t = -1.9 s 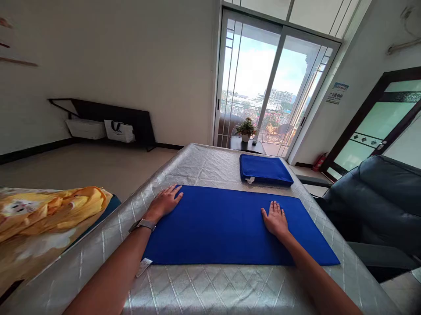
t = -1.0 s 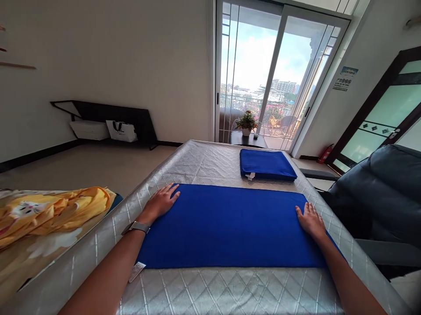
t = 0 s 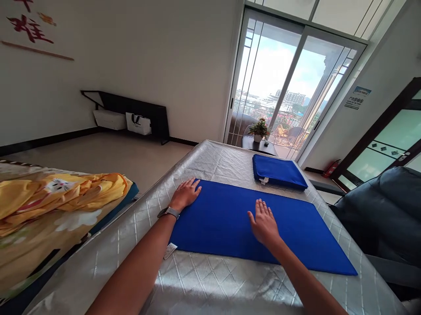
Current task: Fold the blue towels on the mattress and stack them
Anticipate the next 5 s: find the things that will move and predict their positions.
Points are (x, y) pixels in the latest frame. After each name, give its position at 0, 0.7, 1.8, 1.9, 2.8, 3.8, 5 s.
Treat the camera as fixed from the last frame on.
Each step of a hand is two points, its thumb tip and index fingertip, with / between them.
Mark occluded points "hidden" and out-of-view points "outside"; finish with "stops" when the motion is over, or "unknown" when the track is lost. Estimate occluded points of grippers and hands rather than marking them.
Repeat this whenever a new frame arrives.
right hand: (249, 212)/(257, 201) (209, 221)/(220, 206) (314, 237)/(323, 229) (318, 238)/(327, 231) (321, 240)/(328, 232) (322, 239)/(328, 232) (312, 202)/(313, 205)

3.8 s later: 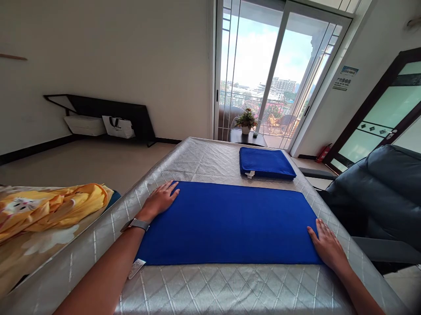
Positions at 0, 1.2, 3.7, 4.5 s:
blue towel with white tag: (237, 221) (240, 223) (227, 226) (202, 228)
left hand: (178, 190)/(177, 182) (178, 189)/(176, 182) (281, 237)/(284, 228) (129, 259)/(127, 272)
right hand: (310, 230)/(317, 220) (301, 192)/(302, 194) (291, 185)/(294, 187) (178, 176)/(175, 175)

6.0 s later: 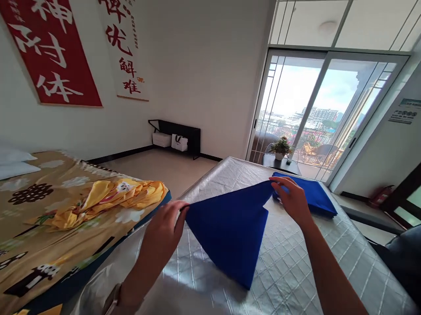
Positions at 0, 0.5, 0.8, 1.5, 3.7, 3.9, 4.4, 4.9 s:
blue towel with white tag: (234, 229) (285, 234) (291, 225) (334, 254) (293, 277) (286, 253) (273, 219) (268, 235)
left hand: (188, 210)/(190, 206) (248, 168)/(243, 163) (258, 167)/(251, 164) (331, 222)/(331, 221) (235, 190)/(228, 188) (246, 175)/(241, 177) (236, 215)/(232, 219) (224, 239)/(224, 241)
right hand: (273, 184)/(269, 180) (364, 193)/(356, 188) (377, 195)/(369, 190) (392, 187)/(391, 183) (402, 247)/(397, 239) (367, 212)/(360, 210) (333, 261)/(324, 257) (322, 296)/(310, 287)

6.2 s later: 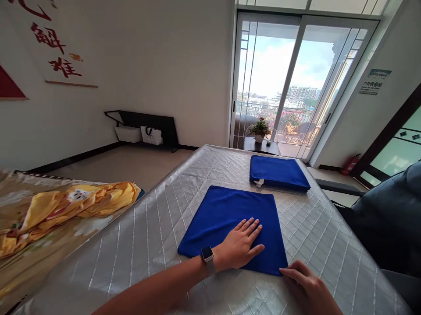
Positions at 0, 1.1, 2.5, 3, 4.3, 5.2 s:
left hand: (262, 248)/(264, 225) (222, 228)/(220, 209) (276, 248)/(267, 219) (247, 242)/(241, 215) (222, 216)/(216, 200) (218, 206)/(218, 209)
right hand: (286, 278)/(278, 274) (260, 227)/(269, 215) (266, 229)/(267, 216) (265, 227)/(269, 215) (266, 229)/(271, 216) (270, 210)/(273, 200)

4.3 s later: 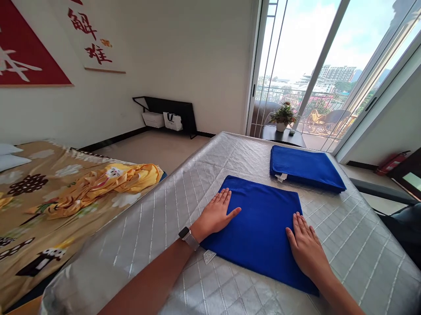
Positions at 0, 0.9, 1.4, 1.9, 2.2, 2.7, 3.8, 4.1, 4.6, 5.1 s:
left hand: (240, 211)/(233, 192) (236, 200)/(235, 203) (234, 201)/(236, 200) (231, 191)/(232, 186) (228, 176)/(226, 178) (229, 172)/(229, 173) (280, 194)/(275, 184) (254, 185)/(249, 176) (236, 177)/(237, 172) (235, 178)/(235, 170)
right hand: (288, 231)/(294, 216) (294, 210)/(297, 198) (286, 201)/(290, 192) (288, 198)/(290, 190) (298, 193)/(296, 191) (298, 188)/(297, 191) (285, 193)/(288, 185) stops

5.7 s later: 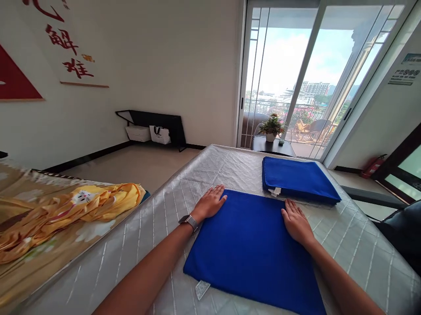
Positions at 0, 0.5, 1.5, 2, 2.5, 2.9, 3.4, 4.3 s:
left hand: (226, 197)/(225, 188) (225, 193)/(223, 184) (266, 212)/(258, 198) (242, 202)/(236, 191) (232, 196)/(228, 188) (233, 197)/(228, 188) (298, 228)/(290, 209) (235, 214)/(227, 199)

